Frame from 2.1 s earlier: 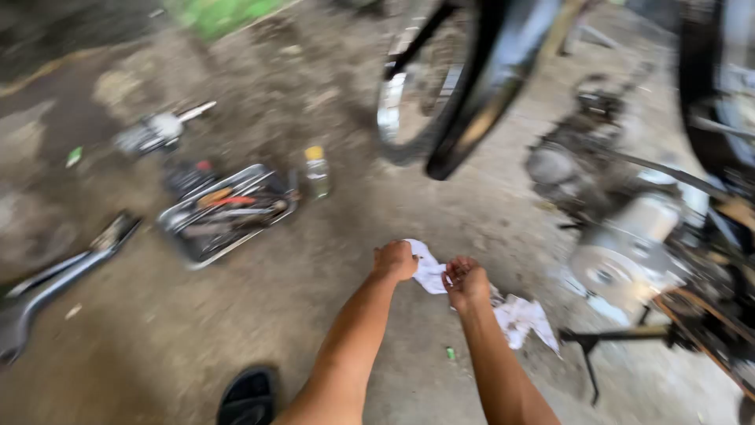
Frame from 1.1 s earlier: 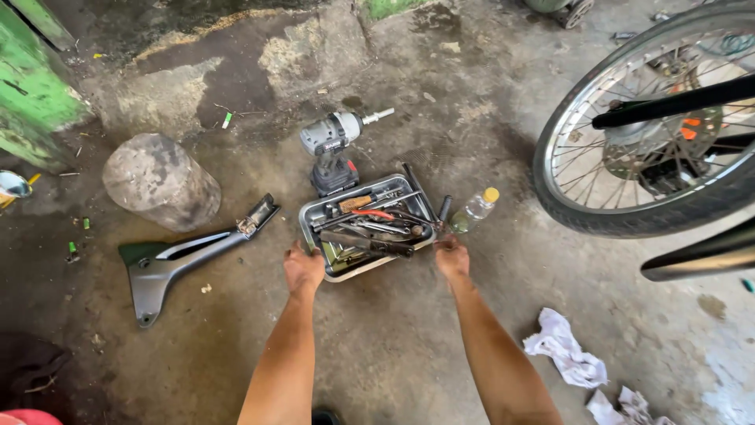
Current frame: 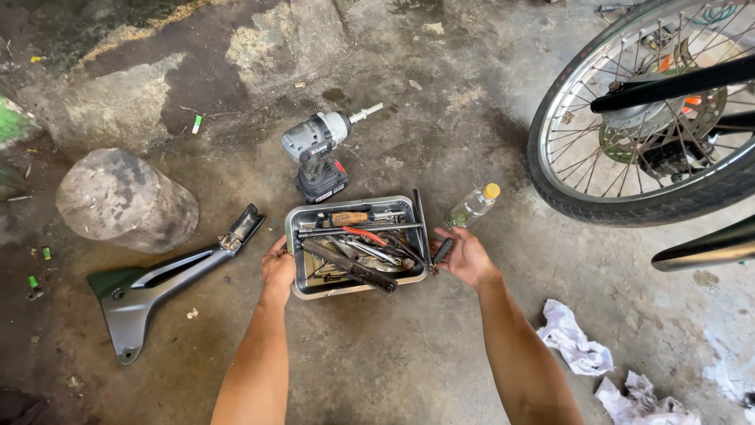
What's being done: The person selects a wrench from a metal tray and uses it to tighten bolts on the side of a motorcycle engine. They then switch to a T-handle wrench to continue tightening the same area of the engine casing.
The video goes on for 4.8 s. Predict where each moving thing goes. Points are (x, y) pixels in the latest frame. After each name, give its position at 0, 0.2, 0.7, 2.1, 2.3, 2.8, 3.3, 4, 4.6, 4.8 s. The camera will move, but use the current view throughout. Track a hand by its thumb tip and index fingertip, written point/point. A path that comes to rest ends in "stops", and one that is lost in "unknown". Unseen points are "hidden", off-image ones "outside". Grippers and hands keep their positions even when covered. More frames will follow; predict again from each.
metal tray of tools: (356, 246) (356, 246) (363, 269) (541, 375) (579, 423) outside outside outside outside outside
left hand: (293, 255)/(290, 238) (290, 252)/(288, 234) (294, 249)/(293, 255) (519, 323)/(492, 315) (570, 369)/(537, 352) (648, 410)/(616, 388) (677, 409)/(635, 377) (675, 399)/(655, 398) (663, 403)/(662, 404) (639, 396)/(633, 394)
right hand: (453, 223)/(435, 225) (432, 222)/(426, 227) (434, 250)/(434, 254) (613, 412)/(607, 417) outside outside outside outside outside outside

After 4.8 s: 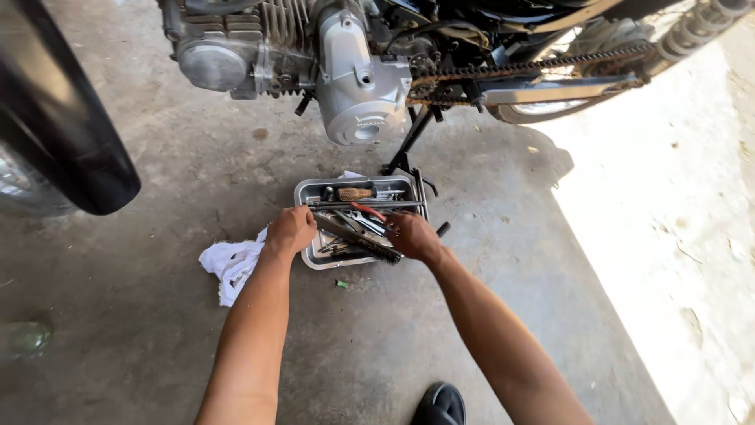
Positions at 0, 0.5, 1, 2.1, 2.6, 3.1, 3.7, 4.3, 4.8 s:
wire brush: (359, 238) (341, 232) (425, 194) (396, 194) stops
left hand: (312, 225)/(312, 226) (316, 235)/(315, 236) (296, 234)/(294, 235) (285, 238)/(285, 240) (287, 236)/(287, 237) (271, 236)/(271, 237) (303, 184)/(302, 184) (365, 104)/(334, 124) (363, 112)/(344, 129)
right hand: (386, 233)/(382, 225) (356, 245)/(353, 232) (420, 198)/(429, 189) (399, 200)/(398, 192) (341, 227)/(336, 228) (339, 240)/(335, 240) (353, 227)/(351, 221) (420, 205)/(422, 201) (422, 209)/(424, 206)

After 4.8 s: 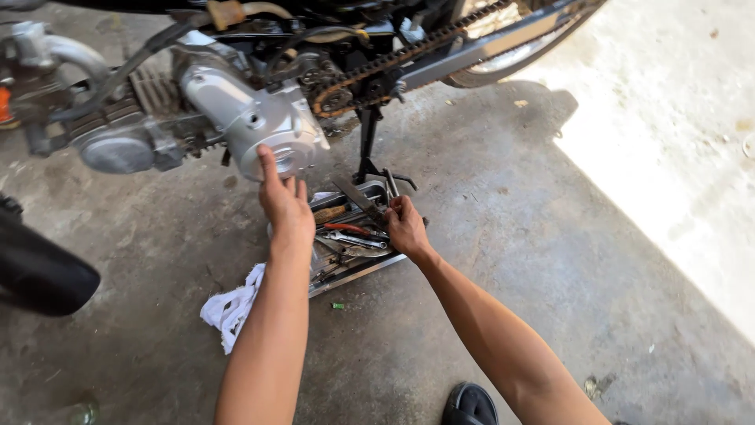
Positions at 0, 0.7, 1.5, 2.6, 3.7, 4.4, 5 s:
long thin bolt: hidden (329, 200) (293, 185) hidden hidden hidden hidden
left hand: (258, 146)/(268, 162) (258, 150)/(275, 173) (249, 153)/(264, 167) (258, 148)/(260, 151) (258, 152)/(263, 166) (257, 148)/(262, 164) (252, 144)/(247, 166)
right hand: (388, 210)/(391, 206) (344, 207)/(346, 205) (298, 196)/(299, 191) (291, 174)/(294, 176) (317, 230)/(316, 230) (323, 274)/(325, 271) (315, 272)/(324, 269)

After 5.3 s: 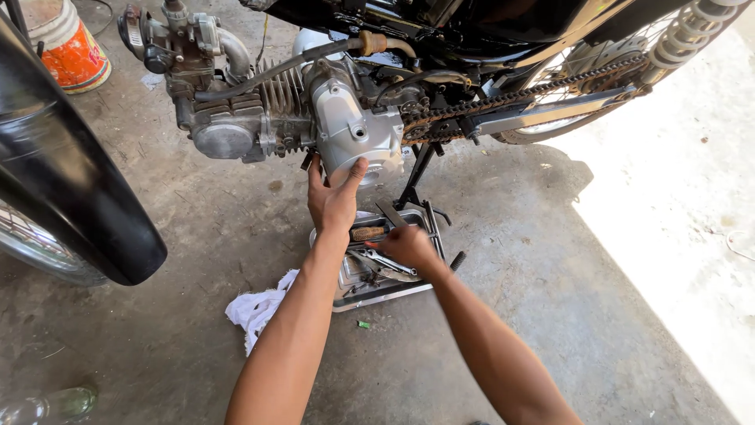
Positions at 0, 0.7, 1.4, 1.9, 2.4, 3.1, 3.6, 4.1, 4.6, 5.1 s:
long thin bolt: hidden (418, 153) (406, 143) (406, 140) (404, 139) (399, 137) (400, 137) (403, 135) (396, 135) (396, 139)
right hand: (380, 244)/(386, 248) (422, 157)/(420, 152) (405, 148)/(408, 143) (410, 140)/(401, 149) (405, 138)/(397, 151) (399, 136)/(399, 150) (405, 132)/(399, 151) (409, 132)/(402, 154) (396, 138)/(396, 152) (403, 139)/(403, 152)

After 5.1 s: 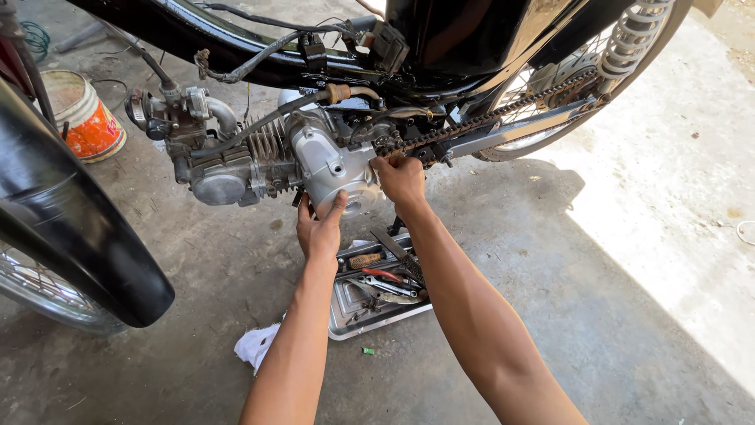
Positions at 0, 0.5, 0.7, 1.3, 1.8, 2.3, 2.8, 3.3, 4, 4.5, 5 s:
long thin bolt: hidden hidden hidden hidden hidden hidden hidden (360, 262) (414, 232) (403, 206) (394, 188)
left hand: (347, 191)/(305, 195) (343, 189)/(302, 193) (343, 189)/(304, 194) (342, 188)/(305, 193) (341, 187)/(306, 189) (282, 185)/(290, 194) (290, 226)/(296, 235) (333, 256)/(331, 256) (397, 235)/(398, 229) (314, 221)/(332, 222) (314, 210)/(328, 216)
right hand: (377, 163)/(378, 174) (383, 222)/(384, 232) (371, 297)/(362, 297) (385, 291)/(375, 294) (383, 295)/(375, 298) (357, 315)/(358, 308) (358, 314)/(359, 312) (363, 264)/(366, 267) (417, 238)/(414, 232) (406, 207)/(396, 206) (401, 181)/(396, 183)

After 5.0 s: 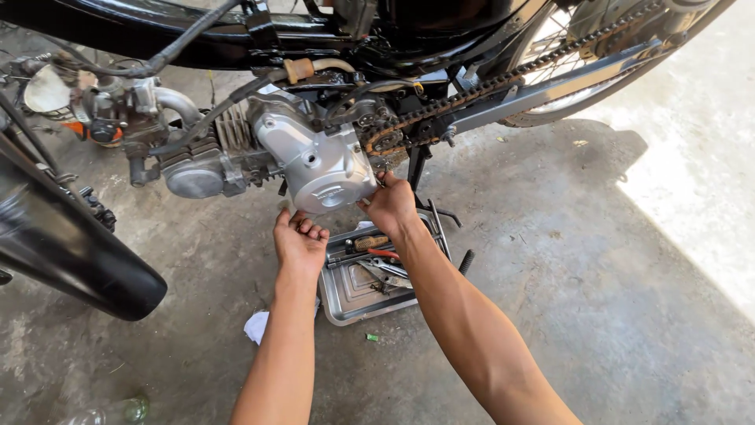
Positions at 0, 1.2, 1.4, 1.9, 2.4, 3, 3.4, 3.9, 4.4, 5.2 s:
long thin bolt: (381, 179) (365, 170) (340, 183) (300, 178) (275, 147) (240, 157) (253, 151) (248, 142) (251, 135) (245, 137)
left hand: (286, 209)/(302, 216) (245, 216)/(246, 214) (246, 223)/(250, 207) (261, 212)/(263, 203) (273, 212)/(275, 191) (278, 215)/(271, 194) (273, 216)/(265, 193) (274, 215)/(269, 199) (263, 215)/(257, 201) (259, 214)/(258, 205)
right hand: (390, 170)/(381, 174) (368, 172)/(369, 171) (348, 180)/(349, 182) (308, 191)/(311, 175) (289, 158)/(289, 141) (252, 169)/(246, 159) (261, 158)/(265, 154) (245, 151)/(270, 166) (247, 143)/(266, 170) (243, 149)/(267, 165)

